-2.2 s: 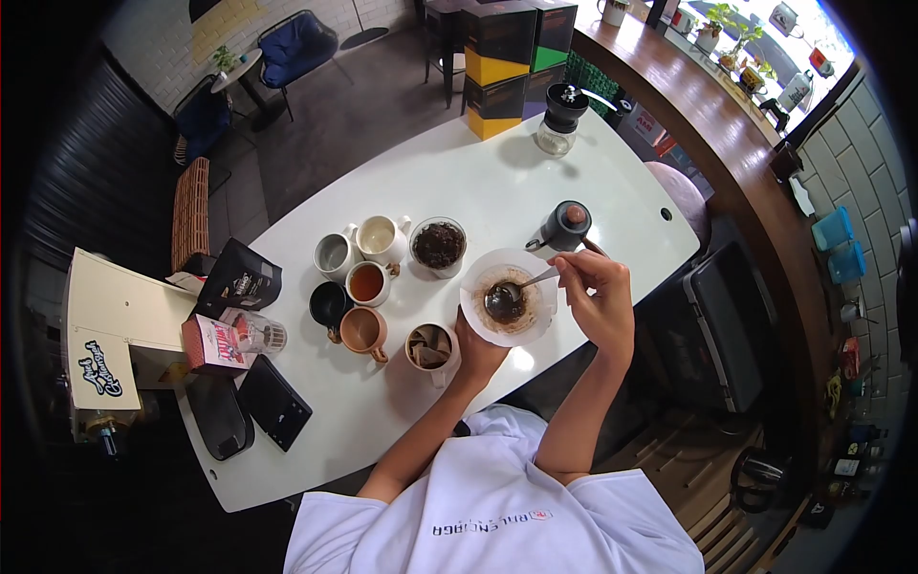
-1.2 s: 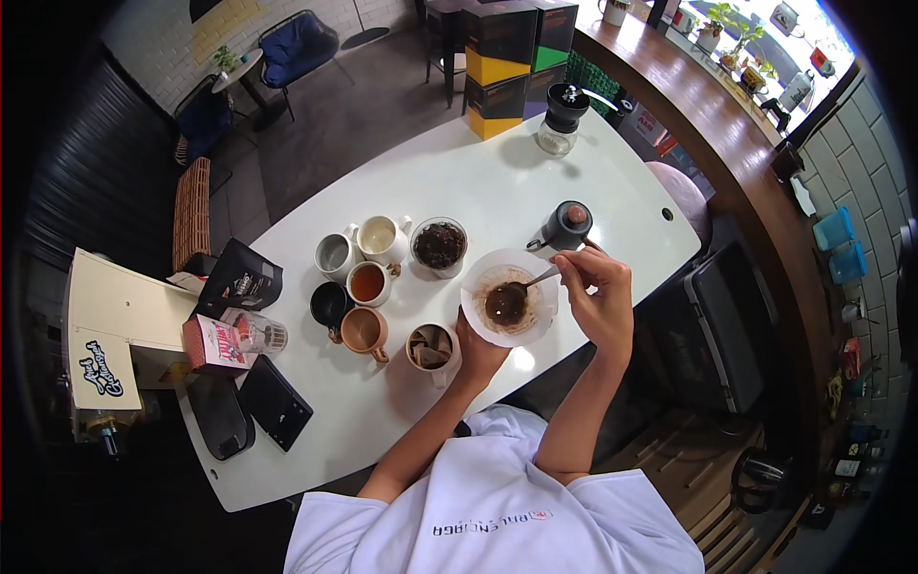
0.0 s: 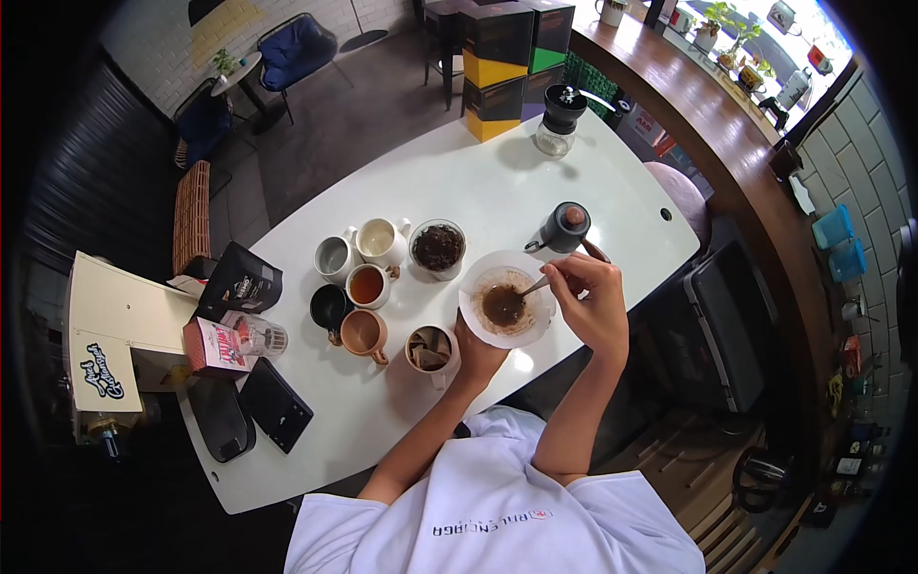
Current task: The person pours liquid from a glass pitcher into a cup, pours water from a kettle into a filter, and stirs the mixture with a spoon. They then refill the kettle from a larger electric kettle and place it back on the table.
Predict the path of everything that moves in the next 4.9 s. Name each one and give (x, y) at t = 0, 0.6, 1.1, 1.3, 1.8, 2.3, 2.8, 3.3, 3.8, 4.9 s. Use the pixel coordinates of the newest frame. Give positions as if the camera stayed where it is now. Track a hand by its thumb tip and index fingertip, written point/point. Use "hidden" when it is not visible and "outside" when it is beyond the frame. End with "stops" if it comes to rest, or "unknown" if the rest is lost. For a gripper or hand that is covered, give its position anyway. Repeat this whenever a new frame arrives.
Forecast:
left hand: (521, 329)/(493, 291) (522, 327)/(492, 290) (524, 323)/(497, 293) (527, 322)/(503, 293) (523, 323)/(484, 283) (519, 324)/(486, 291) (502, 347)/(435, 293) (463, 359)/(426, 324) (485, 355)/(441, 314) (528, 331)/(470, 289)
right hand: (548, 267)/(547, 270) (546, 267)/(544, 266) (547, 271)/(544, 263) (547, 272)/(541, 265) (556, 273)/(551, 269) (556, 266)/(549, 271) (557, 268)/(547, 261) (551, 277)/(544, 272) (547, 282)/(543, 258) (587, 247)/(578, 195)

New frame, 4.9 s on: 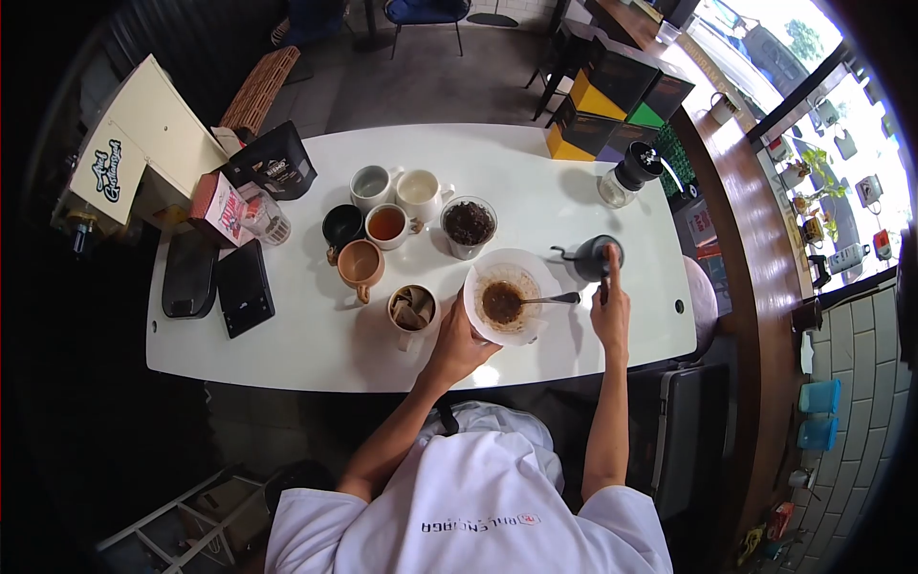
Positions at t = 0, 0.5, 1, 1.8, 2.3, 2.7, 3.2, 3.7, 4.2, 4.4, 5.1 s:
black gooseneck kettle: (597, 260) (590, 221) (589, 231) (627, 279) (598, 324) (598, 327) (596, 326) (592, 321) (591, 324) (590, 323) (621, 403)
kettle lid with wooden knob: (608, 254) (586, 241) (578, 272) (648, 277) (609, 319) (608, 323) (611, 324) (613, 318) (633, 343) stops
left hand: (511, 339)/(480, 274) (509, 335)/(490, 286) (504, 339)/(471, 270) (478, 421)/(483, 400) (568, 372)/(571, 369) (570, 356)/(574, 362) (581, 355)/(588, 363) (579, 350)/(585, 364) (577, 347)/(585, 359) (580, 340)/(585, 356) (604, 417)/(597, 430)
right hand: (600, 294)/(615, 244) (624, 286)/(576, 248) (620, 303)/(563, 282) (629, 322)/(660, 269) (588, 354)/(619, 312) (583, 353)/(624, 323) (605, 341)/(621, 336) (606, 323)/(619, 326) (628, 342)/(638, 349) (624, 342)/(633, 346) (647, 466)/(655, 468)

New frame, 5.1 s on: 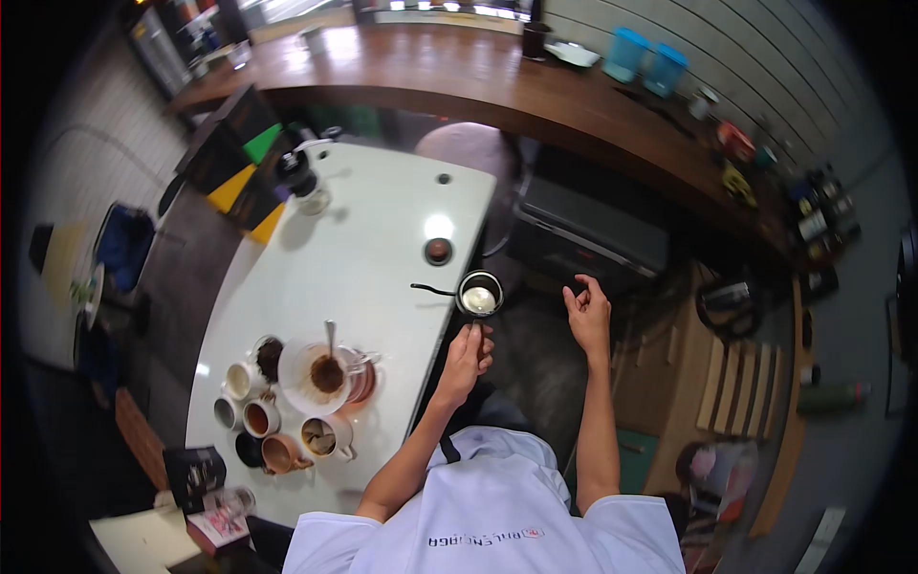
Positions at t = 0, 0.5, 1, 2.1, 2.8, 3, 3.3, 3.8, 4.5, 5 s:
black gooseneck kettle: (479, 296) (605, 326) (687, 290) (692, 283) (693, 277) (692, 271) (677, 260) (629, 262) (594, 264) (593, 260)
steel electric kettle: (730, 303) (730, 303) (730, 303) (732, 296) (754, 298) (752, 296) (734, 289) (676, 285) (652, 283) (653, 278)
left hand: (476, 323)/(491, 332) (588, 336)/(590, 360) (680, 294)/(676, 315) (686, 284)/(681, 303) (682, 275)/(681, 298) (681, 270)/(678, 294) (667, 261)/(663, 286) (617, 270)/(614, 293) (580, 273)/(583, 297) (578, 268)/(580, 291)
right hand: (566, 287)/(576, 278) (703, 362)/(701, 361) (758, 328)/(761, 332) (763, 318)/(750, 322) (787, 324)/(775, 328) (788, 316)/(776, 328) (774, 294)/(767, 313) (721, 264)/(723, 293) (693, 251)/(694, 279) (692, 246)/(692, 271)

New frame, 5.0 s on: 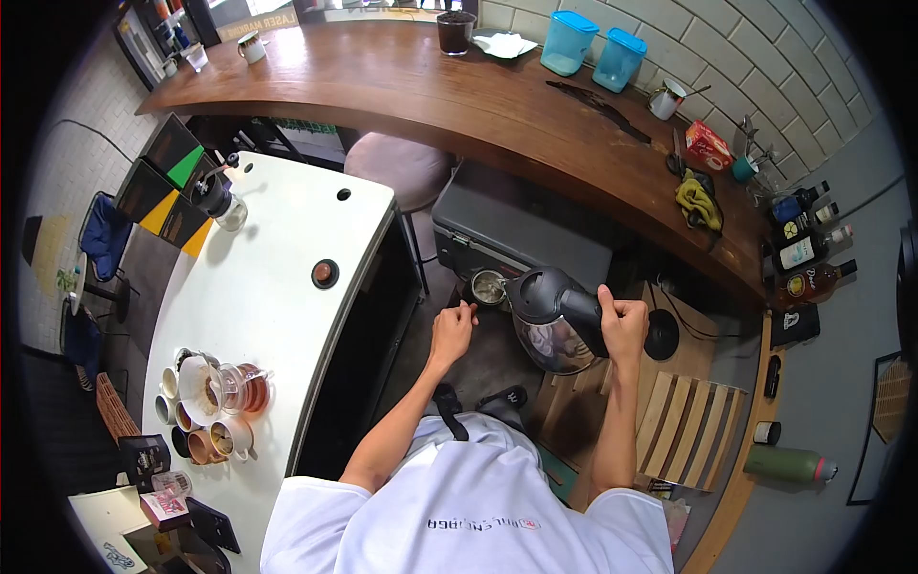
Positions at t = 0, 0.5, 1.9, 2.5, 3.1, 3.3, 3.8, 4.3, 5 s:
black gooseneck kettle: (488, 288) (489, 290) (508, 293) (521, 295) (525, 295) (528, 294) (535, 293) (549, 292) (576, 295)
steel electric kettle: (552, 317) (558, 320) (588, 332) (597, 335) (599, 333) (600, 333) (605, 330) (617, 328) (635, 329)
left hand: (466, 299)/(471, 322) (467, 300)/(473, 321) (486, 303)/(490, 326) (499, 302)/(501, 326) (504, 303)/(506, 325) (506, 302)/(508, 325) (513, 301)/(515, 325) (528, 299)/(528, 324) (558, 301)/(554, 326)
right hand: (601, 286)/(604, 314) (603, 288)/(606, 314) (631, 300)/(632, 325) (635, 302)/(635, 326) (635, 301)/(636, 325) (635, 301)/(638, 323) (640, 298)/(641, 321) (652, 299)/(652, 325) (672, 309)/(667, 333)

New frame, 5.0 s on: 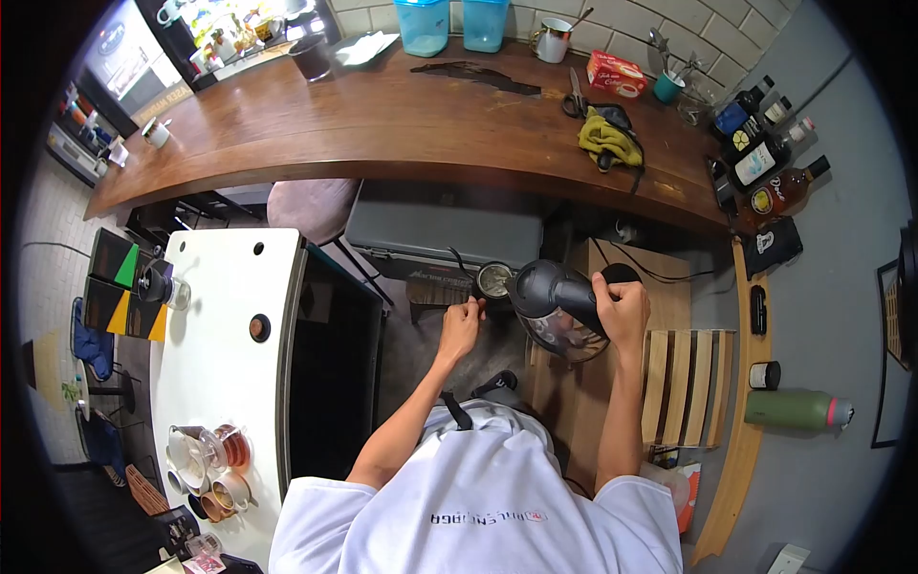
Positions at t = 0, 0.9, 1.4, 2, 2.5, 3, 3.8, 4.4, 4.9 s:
black gooseneck kettle: (495, 281) (542, 283) (563, 281) (577, 279) (563, 270) (557, 264) (489, 273) (288, 347) (251, 376)
steel electric kettle: (556, 307) (610, 315) (624, 315) (661, 294) (650, 280) (644, 282) (634, 293) stops
left hand: (474, 295)/(481, 319) (521, 290)/(526, 317) (544, 291)/(546, 317) (557, 286)/(558, 314) (543, 279)/(547, 307) (536, 273)/(541, 301) (467, 292)/(480, 320) (280, 370)/(307, 386) (250, 398)/(274, 404)
right hand: (595, 274)/(601, 301) (647, 289)/(646, 311) (670, 306)/(665, 331) (703, 315)/(689, 327) (694, 298)/(679, 307) (685, 300)/(673, 317) (637, 252)/(635, 252) (308, 308)/(303, 299) (260, 338)/(251, 322)

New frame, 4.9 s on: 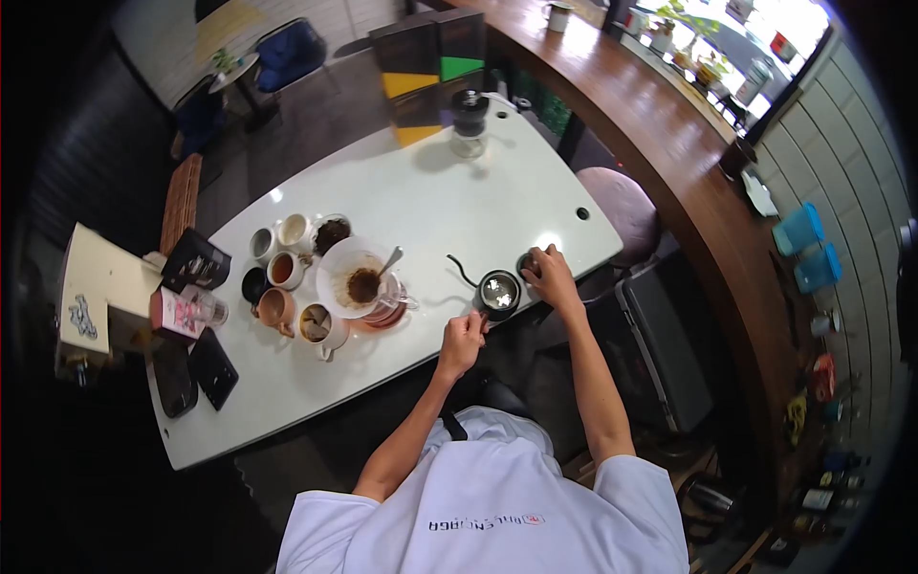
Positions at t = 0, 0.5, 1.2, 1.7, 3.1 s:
black gooseneck kettle: (498, 294) (475, 267) (475, 257) (474, 252) (464, 232)
kettle lid with wooden knob: (529, 267) (526, 241) (477, 245) (477, 244) (467, 220)
left hand: (475, 307)/(484, 333) (457, 282)/(470, 308) (462, 271)/(485, 292) (457, 318)/(454, 319) (389, 303)/(360, 291)
right hand: (525, 274)/(531, 255) (520, 243)/(533, 237) (477, 260)/(476, 238) (471, 287)/(489, 232) (472, 268)/(476, 210)

